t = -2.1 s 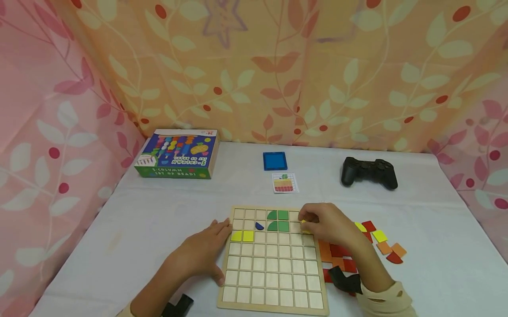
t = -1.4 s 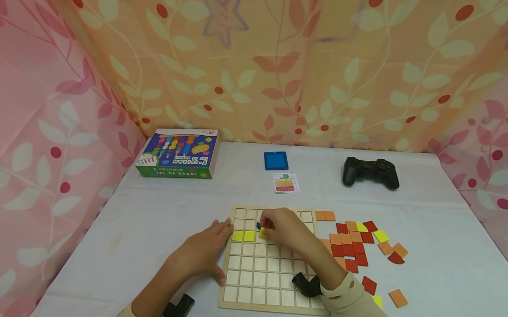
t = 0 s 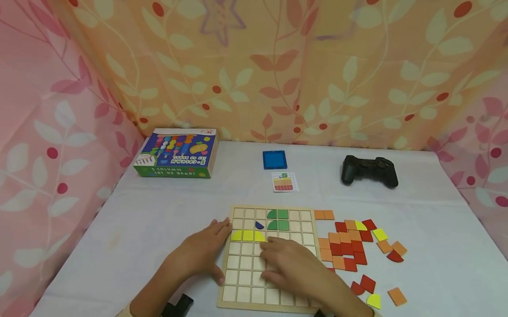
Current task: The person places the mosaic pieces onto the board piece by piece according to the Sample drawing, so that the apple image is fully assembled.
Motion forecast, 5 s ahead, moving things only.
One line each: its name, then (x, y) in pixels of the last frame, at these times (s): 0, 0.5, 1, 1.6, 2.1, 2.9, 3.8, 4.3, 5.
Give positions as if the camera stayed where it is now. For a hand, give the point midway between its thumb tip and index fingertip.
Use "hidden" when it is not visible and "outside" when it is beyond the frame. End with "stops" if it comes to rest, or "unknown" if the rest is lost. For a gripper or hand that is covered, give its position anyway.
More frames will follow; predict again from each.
yellow square tile: (360, 225) (360, 225) (360, 225) (357, 225) (334, 218) (271, 235) stops
right hand: (263, 267) (347, 240) (375, 236) (357, 229) (334, 219) (269, 235) (267, 243) (308, 239) (379, 238)

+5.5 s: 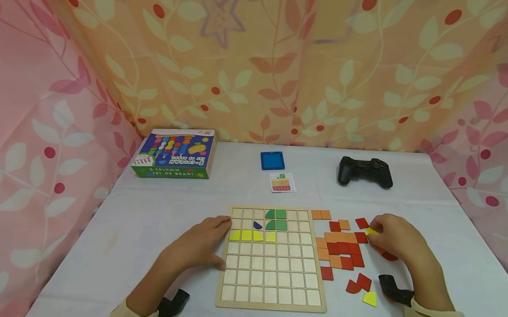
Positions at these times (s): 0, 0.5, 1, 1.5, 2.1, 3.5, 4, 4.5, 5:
yellow square tile: (371, 232) (367, 232) (316, 233) (278, 236) (282, 236) stops
green quarter-circle tile: (271, 225) (271, 225) (271, 225) (271, 225) (271, 225) (270, 225) (273, 226) (281, 230) hidden
right hand: (370, 237) (361, 233) (312, 234) (275, 239) (277, 240) (270, 226) (270, 228) (286, 233) (271, 214)

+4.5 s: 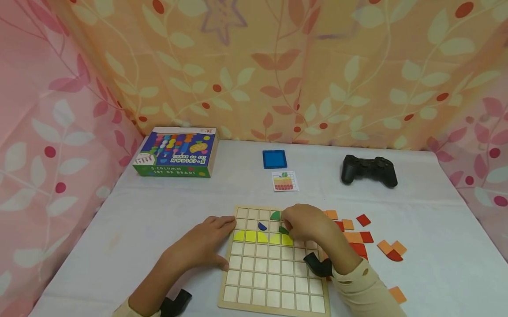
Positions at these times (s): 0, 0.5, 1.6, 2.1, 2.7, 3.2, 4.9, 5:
right hand: (288, 234) (273, 214) (282, 229) (287, 229) (280, 228) (280, 228) (382, 285) unknown

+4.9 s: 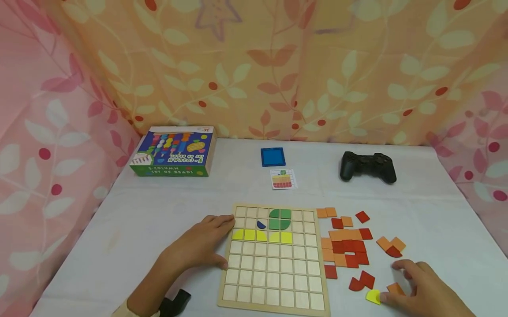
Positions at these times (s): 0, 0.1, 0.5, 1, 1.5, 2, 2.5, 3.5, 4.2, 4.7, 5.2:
yellow quarter-circle tile: (373, 296) (368, 291) (347, 275) (342, 272) (350, 273) (359, 267) (358, 274) (363, 272) (313, 241) (297, 237) (298, 238)

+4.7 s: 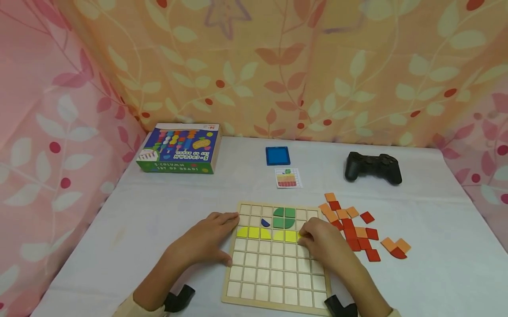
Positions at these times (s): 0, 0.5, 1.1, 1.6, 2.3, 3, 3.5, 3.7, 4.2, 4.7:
orange square tile: (330, 197) (330, 197) (330, 197) (326, 196) (273, 220) (239, 244) stops
right hand: (298, 241) (310, 242) (331, 203) (327, 198) (270, 224) (239, 247) (297, 214) (319, 209) (324, 211) (325, 208)

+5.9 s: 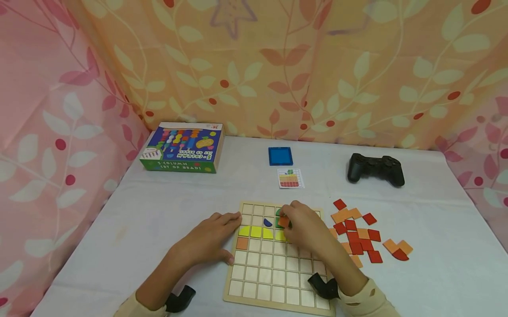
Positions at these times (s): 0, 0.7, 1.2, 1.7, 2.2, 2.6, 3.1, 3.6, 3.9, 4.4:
orange square tile: (283, 222) (251, 245) stops
orange square tile: (337, 217) (337, 217) (337, 217) (338, 217) (338, 216) (341, 217) (338, 216) (313, 222) (298, 228) (269, 243)
right hand: (281, 225) (249, 249) (259, 245) (320, 214) (335, 219) (339, 221) (338, 221) (312, 225) (295, 231) (270, 247)

